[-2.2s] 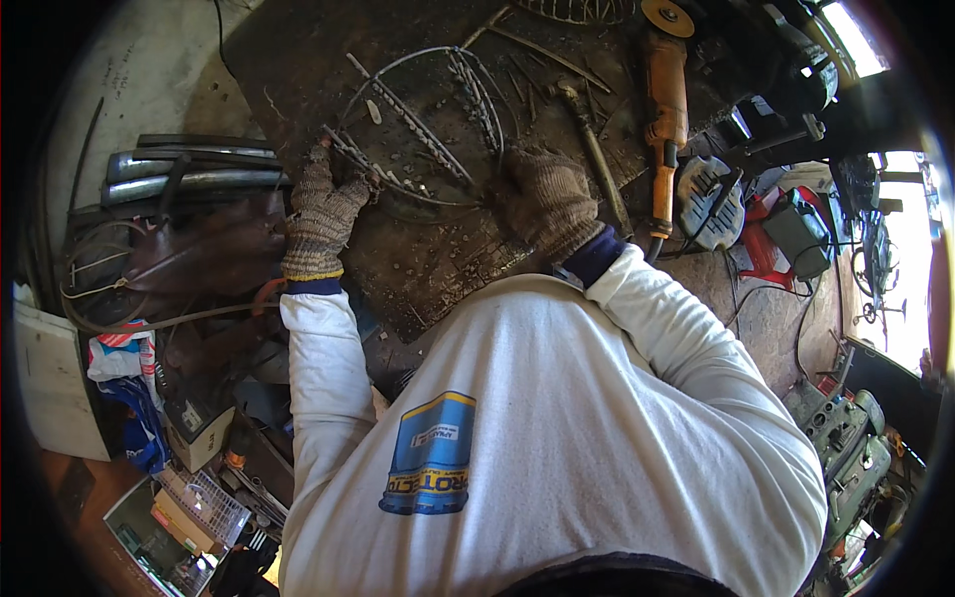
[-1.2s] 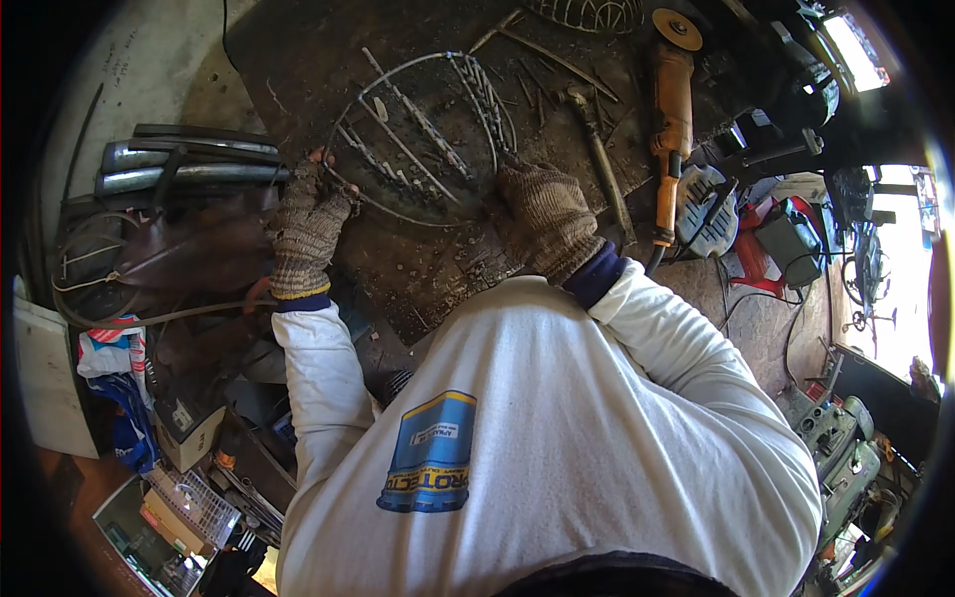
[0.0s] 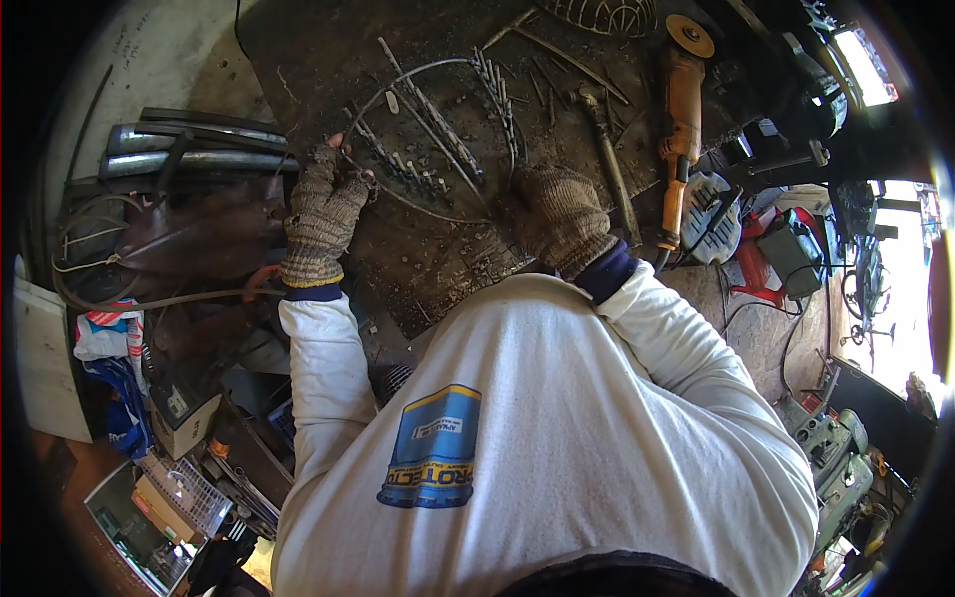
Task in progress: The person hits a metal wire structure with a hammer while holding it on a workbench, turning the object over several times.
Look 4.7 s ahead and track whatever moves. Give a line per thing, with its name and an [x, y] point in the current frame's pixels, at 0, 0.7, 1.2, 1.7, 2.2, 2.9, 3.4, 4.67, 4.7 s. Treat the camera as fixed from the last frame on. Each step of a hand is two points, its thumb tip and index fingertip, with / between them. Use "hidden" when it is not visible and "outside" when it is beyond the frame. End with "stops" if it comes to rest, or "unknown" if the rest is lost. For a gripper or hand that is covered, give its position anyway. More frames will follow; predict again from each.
oval metal wire frame: [434, 142] [433, 128] [435, 127] [433, 128] [433, 128] [431, 131] [430, 103] [441, 119] [442, 119]
left hand: [360, 176]/[343, 140] [348, 154]/[338, 127] [345, 152]/[337, 127] [344, 156]/[335, 132] [339, 154]/[330, 133] [343, 147]/[332, 133] [325, 121]/[324, 111] [344, 127]/[347, 112] [345, 126]/[348, 111]
right hand: [500, 204]/[515, 194] [499, 192]/[508, 185] [499, 188]/[510, 180] [497, 182]/[510, 181] [497, 186]/[508, 187] [494, 188]/[506, 184] [496, 177]/[501, 174] [512, 180]/[516, 172] [512, 179]/[516, 171]

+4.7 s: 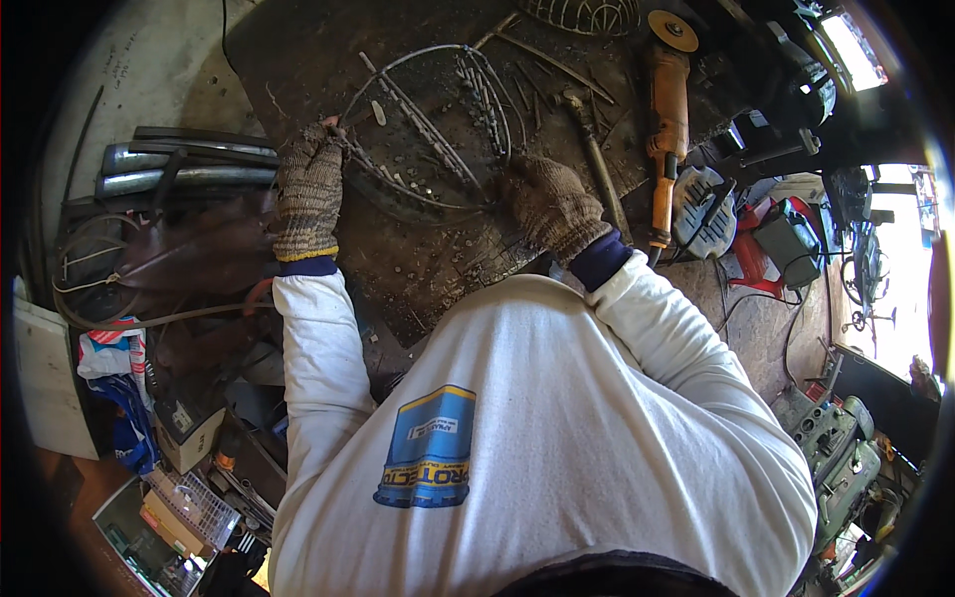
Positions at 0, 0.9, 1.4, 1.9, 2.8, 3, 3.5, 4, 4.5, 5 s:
left hand: [333, 140]/[335, 125] [369, 173]/[332, 137] [357, 171]/[334, 138] [355, 166]/[330, 140] [441, 214]/[367, 177] [444, 220]/[379, 177] [429, 222]/[367, 187] [436, 223]/[379, 177] [451, 225]/[384, 187] [447, 236]/[394, 196]
right hand: [500, 184]/[504, 177] [486, 195]/[528, 116] [491, 197]/[506, 132] [492, 208]/[510, 125] [489, 199]/[509, 122] [488, 194]/[501, 126] [486, 196]/[506, 124] [497, 195]/[511, 132] [507, 209]/[518, 131] [536, 201]/[521, 125]

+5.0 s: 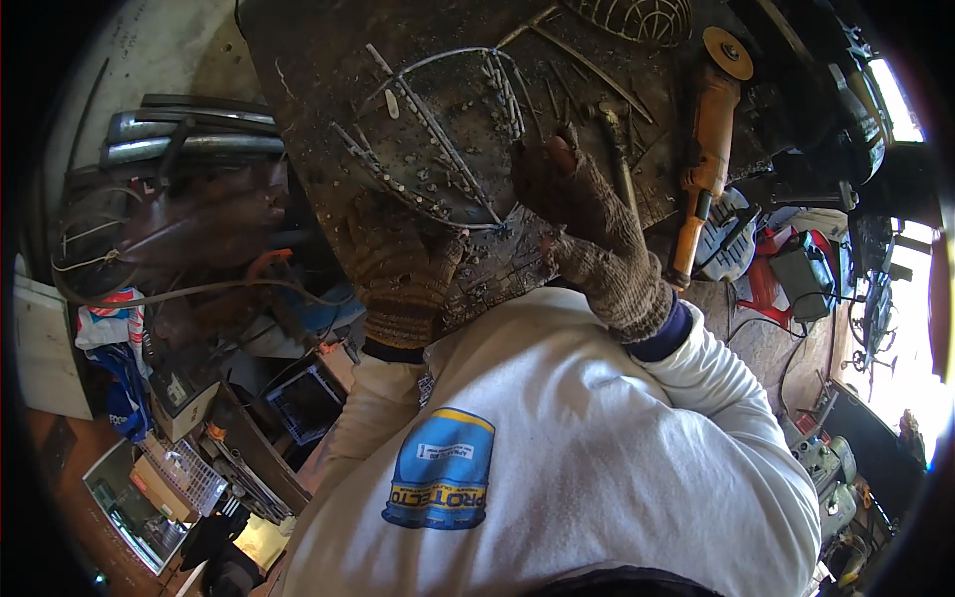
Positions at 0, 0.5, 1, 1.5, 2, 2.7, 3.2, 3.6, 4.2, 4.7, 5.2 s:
metal ball-peen hammer: [622, 175] [622, 175] [622, 175] [631, 177] [641, 172] [578, 126] [515, 131] [537, 101] [536, 107] [563, 62] [581, 59]
right hand: [554, 243]/[548, 143] [546, 350]/[530, 179] [531, 280]/[485, 202] [607, 194]/[634, 151] [647, 183]/[630, 165] [567, 185]/[564, 133] [511, 152]/[512, 150] [514, 134]/[518, 116] [502, 132]/[514, 113] [528, 84]/[542, 78] [540, 76]/[545, 78]

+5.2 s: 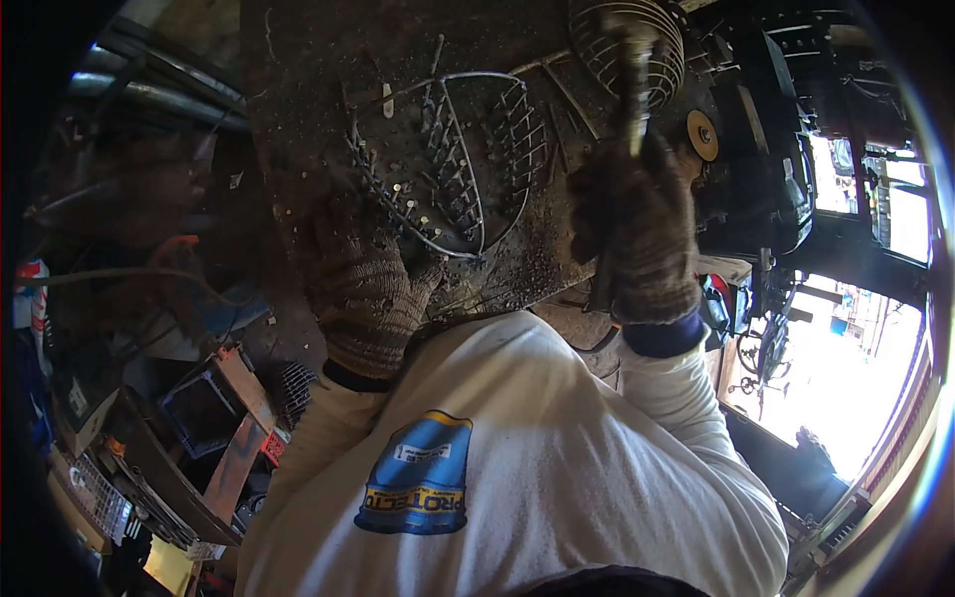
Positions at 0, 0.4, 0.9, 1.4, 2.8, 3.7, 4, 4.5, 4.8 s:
metal ball-peen hammer: [634, 137] [611, 139] [639, 137] [607, 153] [586, 162] [582, 180] [568, 211] [523, 228] [607, 197]
right hand: [603, 142]/[587, 136] [570, 151]/[565, 132] [599, 142]/[576, 143] [569, 166]/[567, 141] [574, 171]/[570, 139] [568, 213]/[560, 189] [555, 245]/[548, 200] [519, 258]/[504, 213] [581, 230]/[571, 176]

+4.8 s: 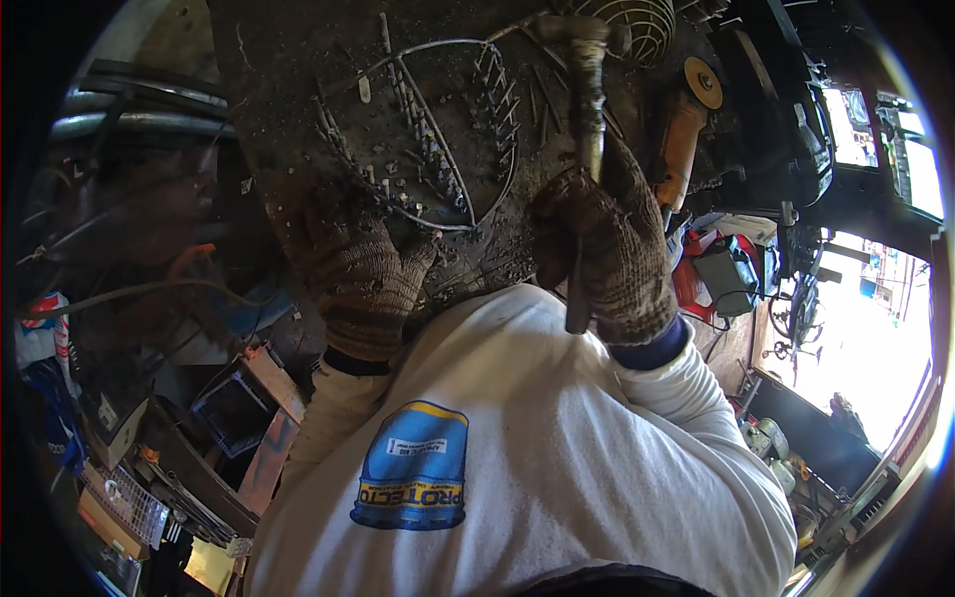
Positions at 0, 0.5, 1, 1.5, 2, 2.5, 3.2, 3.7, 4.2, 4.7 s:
metal ball-peen hammer: [591, 149] [550, 176] [537, 177] [587, 149] [579, 174] [533, 190] [618, 161] [589, 174] stops
left hand: [428, 240]/[358, 178] [430, 238]/[363, 176] [432, 240]/[363, 179] [428, 238]/[360, 181] [429, 236]/[355, 178] [429, 242]/[356, 179] [373, 220]/[328, 172] [311, 163]/[304, 128] [301, 143]/[291, 126] [295, 143]/[290, 129]
right hand: [559, 187]/[554, 134] [561, 148]/[545, 138] [555, 170]/[522, 176] [551, 187]/[545, 133] [565, 215]/[551, 169] [517, 224]/[506, 179] [599, 177]/[594, 140] [577, 197]/[597, 152] [494, 216]/[496, 197] [481, 215]/[484, 204]

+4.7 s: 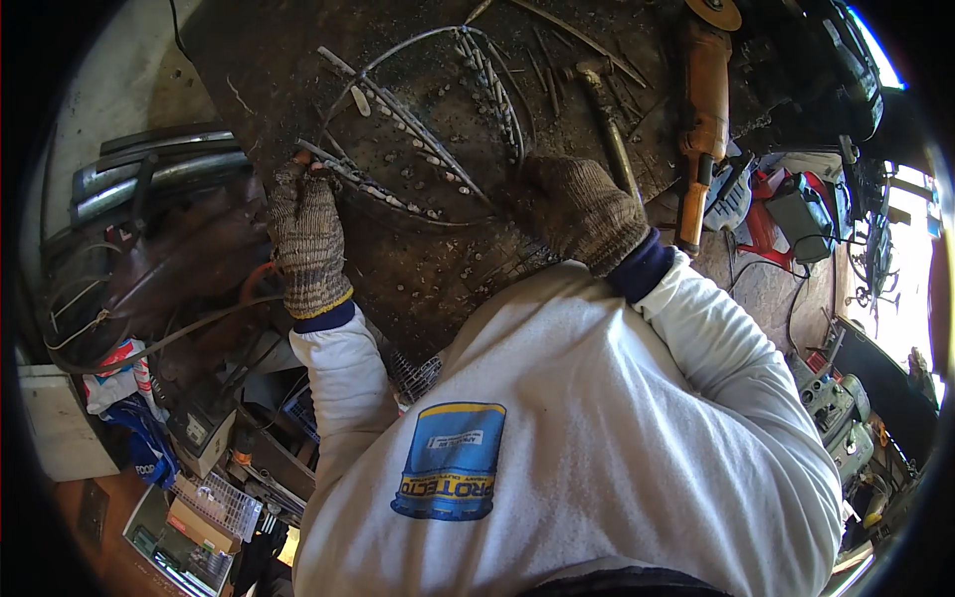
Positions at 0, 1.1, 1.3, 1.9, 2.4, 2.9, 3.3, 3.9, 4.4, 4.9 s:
oval metal wire frame: [425, 128] [414, 122] [422, 124] [425, 128] [419, 124] [422, 129] [416, 137] [431, 129] [440, 133] [433, 154]
left hand: [312, 170]/[306, 157] [294, 163]/[299, 154] [317, 172]/[305, 157] [314, 179]/[309, 150] [309, 169]/[307, 152] [316, 160]/[312, 151] [299, 169]/[297, 152] [337, 167]/[321, 147] [349, 214]/[319, 189] [439, 250]/[392, 221]
right hand: [510, 200]/[514, 186] [508, 199]/[512, 182] [510, 196]/[518, 183] [510, 198]/[518, 186] [511, 192]/[512, 178] [510, 192]/[520, 180] [522, 187]/[526, 180] [524, 185]/[532, 175] [524, 192]/[530, 182] [526, 234]/[533, 210]

